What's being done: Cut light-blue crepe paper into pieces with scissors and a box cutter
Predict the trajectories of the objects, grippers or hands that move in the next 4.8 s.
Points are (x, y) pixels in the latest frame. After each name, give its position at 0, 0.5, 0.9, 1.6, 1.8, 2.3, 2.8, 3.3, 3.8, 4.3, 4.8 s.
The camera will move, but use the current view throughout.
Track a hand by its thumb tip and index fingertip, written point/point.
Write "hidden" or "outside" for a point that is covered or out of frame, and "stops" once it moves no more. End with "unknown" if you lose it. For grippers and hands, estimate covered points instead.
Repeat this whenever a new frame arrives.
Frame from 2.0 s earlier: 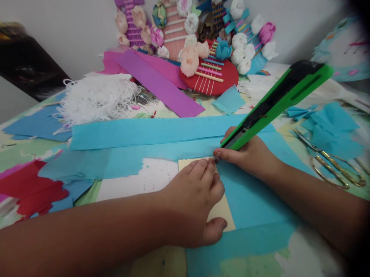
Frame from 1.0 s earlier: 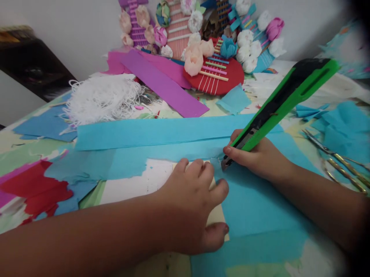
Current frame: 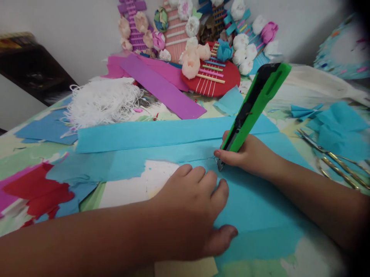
green and black box cutter: (253, 109) (265, 109) (259, 110) (245, 112) (243, 111) (249, 114) (257, 110) (274, 108) (268, 110) (258, 111) (274, 111)
left hand: (232, 233)/(223, 190) (229, 230)/(223, 185) (228, 227)/(224, 185) (228, 227)/(224, 186) stops
right hand: (214, 155)/(228, 156) (219, 148)/(233, 152) (216, 153)/(229, 156) (213, 157)/(227, 158) (212, 157)/(226, 157) (217, 152)/(228, 157) (216, 161)/(230, 161) (217, 165)/(231, 162) (218, 163)/(233, 160) (218, 165)/(233, 163) (219, 167)/(235, 166)

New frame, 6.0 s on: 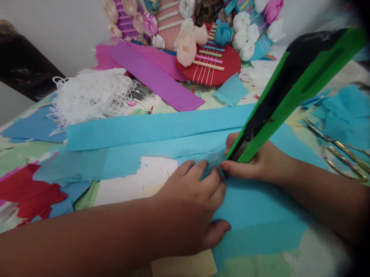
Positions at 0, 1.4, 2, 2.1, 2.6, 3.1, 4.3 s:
green and black box cutter: (283, 92) (275, 91) (287, 89) (292, 93) (281, 96) (284, 96) (283, 102)
right hand: (220, 165)/(238, 161) (218, 163)/(238, 163) (224, 157)/(241, 158) (227, 159)/(241, 159) (221, 160)/(237, 166) (221, 160)/(238, 164) (224, 161)/(245, 162)

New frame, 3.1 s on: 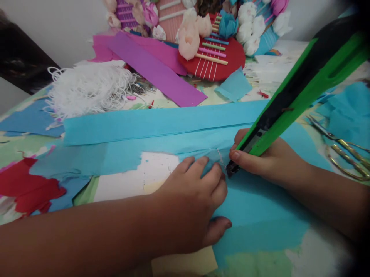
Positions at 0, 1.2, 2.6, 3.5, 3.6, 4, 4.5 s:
green and black box cutter: (295, 89) (293, 96) (296, 96) (295, 113) (295, 115) (293, 101) (296, 106)
right hand: (224, 157)/(242, 161) (228, 157)/(248, 159) (229, 161)/(250, 161) (225, 170)/(246, 170) (224, 172)/(246, 173) (227, 166)/(248, 164) (228, 173)/(246, 171)

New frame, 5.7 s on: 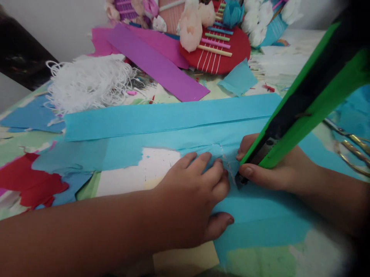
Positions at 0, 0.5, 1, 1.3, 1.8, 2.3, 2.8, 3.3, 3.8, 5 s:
green and black box cutter: (304, 96) (296, 98) (297, 97) (294, 97) (300, 95) (309, 101) (318, 123) (308, 99) (315, 122) (312, 117)
right hand: (235, 169)/(255, 170) (232, 168)/(256, 171) (231, 172)/(252, 174) (232, 175)/(251, 175) (232, 176)/(252, 174) (234, 171)/(256, 169) (232, 178)/(249, 171) (236, 174)/(259, 171) (233, 181)/(251, 177) (234, 184)/(253, 182)

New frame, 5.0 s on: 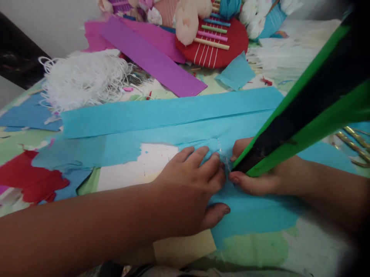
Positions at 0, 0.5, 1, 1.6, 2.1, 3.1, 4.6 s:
green and black box cutter: (304, 108) (299, 93) (316, 131) (297, 103) (303, 111) (294, 111) (317, 120)
right hand: (230, 176)/(247, 174) (232, 173)/(256, 169) (231, 182)/(248, 177) (233, 182)/(248, 174) (232, 184)/(251, 183) (232, 180)/(249, 178) (240, 170)/(253, 173)

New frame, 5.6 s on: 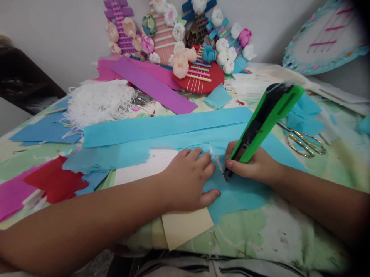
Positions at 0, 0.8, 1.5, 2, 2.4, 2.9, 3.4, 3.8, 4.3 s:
green and black box cutter: (263, 126) (256, 123) (259, 122) (258, 122) (260, 121) (254, 127) (244, 125) (245, 126) (246, 128)
left hand: (218, 193)/(211, 167) (218, 193)/(212, 165) (219, 193)/(211, 167) (218, 193)/(211, 168) (219, 193)/(211, 167) (218, 193)/(216, 166) (219, 195)/(220, 180) (223, 209)/(216, 195) (223, 215)/(219, 195)

